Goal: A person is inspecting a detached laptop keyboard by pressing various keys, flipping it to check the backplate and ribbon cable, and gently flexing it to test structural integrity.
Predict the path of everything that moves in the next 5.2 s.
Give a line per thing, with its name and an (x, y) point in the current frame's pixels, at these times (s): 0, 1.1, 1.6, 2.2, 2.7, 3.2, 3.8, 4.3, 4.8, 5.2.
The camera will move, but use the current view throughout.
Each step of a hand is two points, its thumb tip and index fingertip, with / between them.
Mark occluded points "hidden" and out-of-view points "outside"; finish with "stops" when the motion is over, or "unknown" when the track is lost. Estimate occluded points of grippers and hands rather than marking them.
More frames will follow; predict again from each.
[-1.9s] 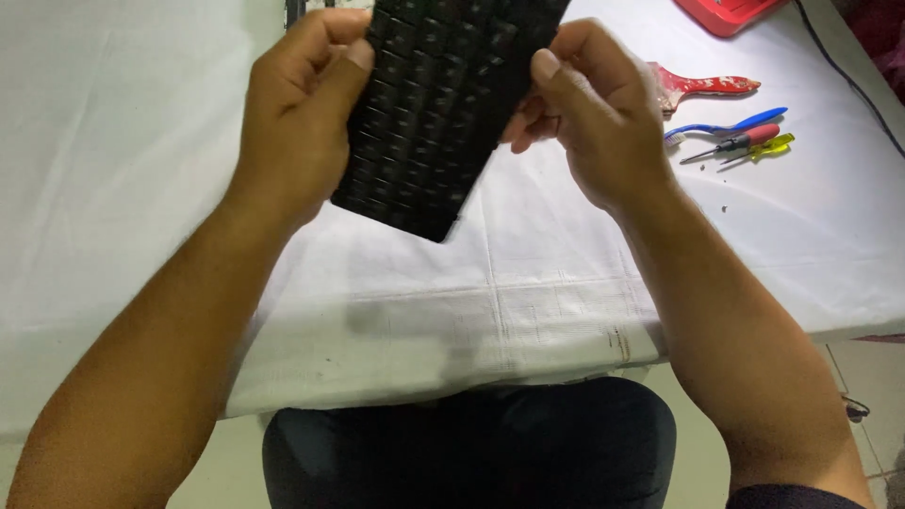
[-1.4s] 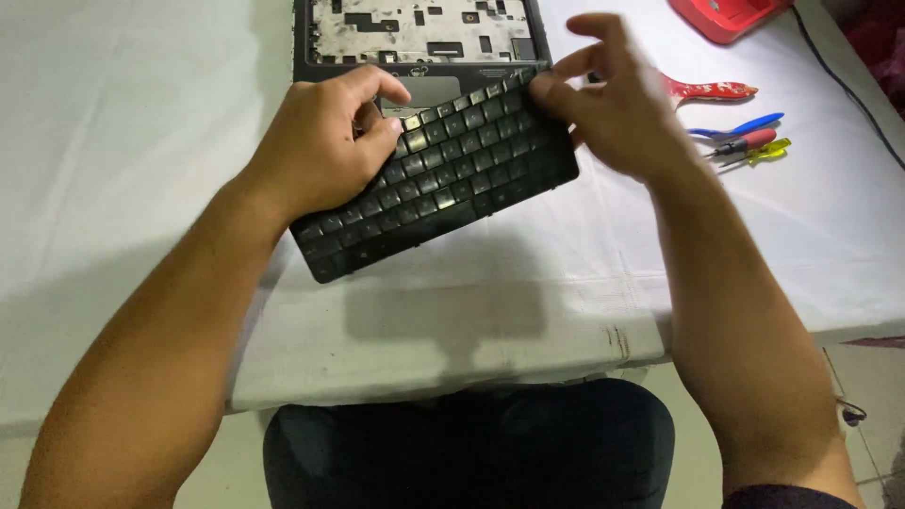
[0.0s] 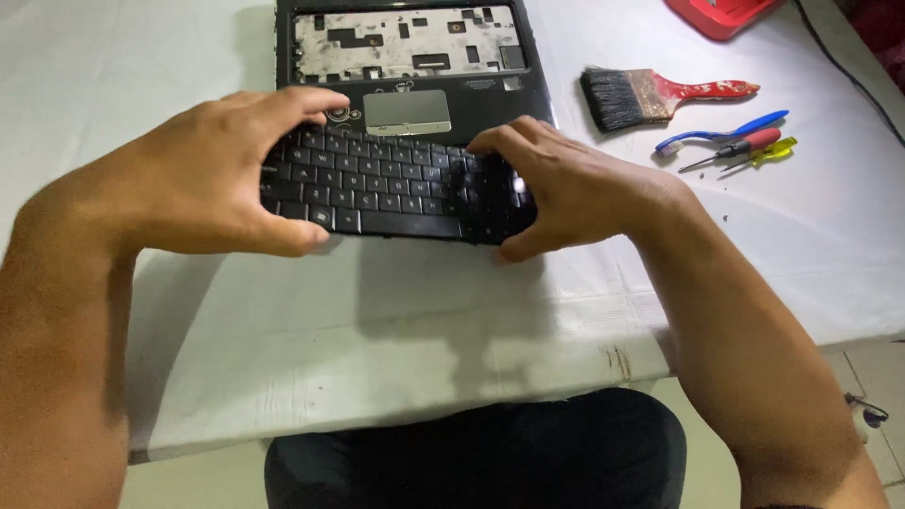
black laptop keyboard: (399, 184) (386, 114) (401, 155) (390, 123) (394, 129) (424, 114) (440, 101) (435, 99) (432, 116) (414, 120)
left hand: (317, 244)/(340, 103) (331, 163)/(280, 21) (339, 227)/(322, 61) (333, 189)/(277, 17) (319, 206)/(293, 29) (358, 210)/(339, 58) (387, 220)/(355, 67) (387, 216)/(350, 64) (354, 206)/(314, 31) (319, 208)/(302, 45)
right hand: (501, 261)/(474, 147) (489, 205)/(480, 102) (471, 227)/(466, 93) (477, 214)/(479, 72) (477, 220)/(489, 53) (497, 196)/(552, 19) (505, 189)/(563, 28) (498, 195)/(552, 36) (501, 197)/(553, 23) (506, 202)/(514, 39)

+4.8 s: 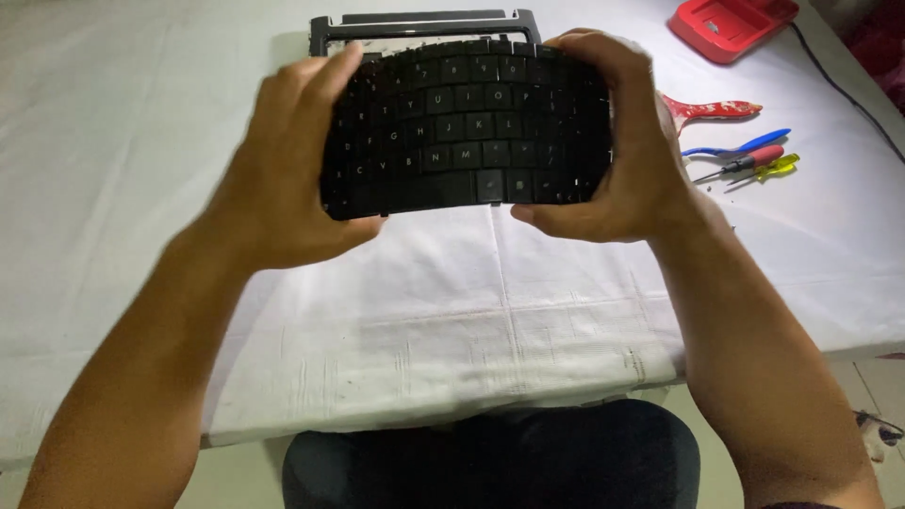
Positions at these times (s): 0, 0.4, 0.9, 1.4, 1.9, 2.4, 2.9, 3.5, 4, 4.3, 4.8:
black laptop keyboard: (460, 127) (440, 132) (429, 130) (429, 131) (415, 84) (422, 91) (424, 82) (445, 64) (444, 64) (447, 56) (439, 79)
left hand: (382, 211)/(358, 52) (347, 213)/(343, 65) (335, 181)/(327, 48) (340, 216)/(327, 49) (320, 109)/outside (328, 110)/(235, 17) (335, 100)/(225, 7) (370, 134)/(250, 33) (388, 132)/(241, 18) (406, 147)/(256, 29) (374, 118)/(223, 3)
right hand: (521, 202)/(572, 45) (524, 208)/(534, 60) (510, 199)/(517, 68) (517, 200)/(501, 84) (499, 177)/outside (528, 109)/(556, 66) (531, 97)/(589, 71) (545, 86)/(612, 64) (545, 89)/(616, 63) (539, 104)/(608, 76) (548, 89)/(606, 58)

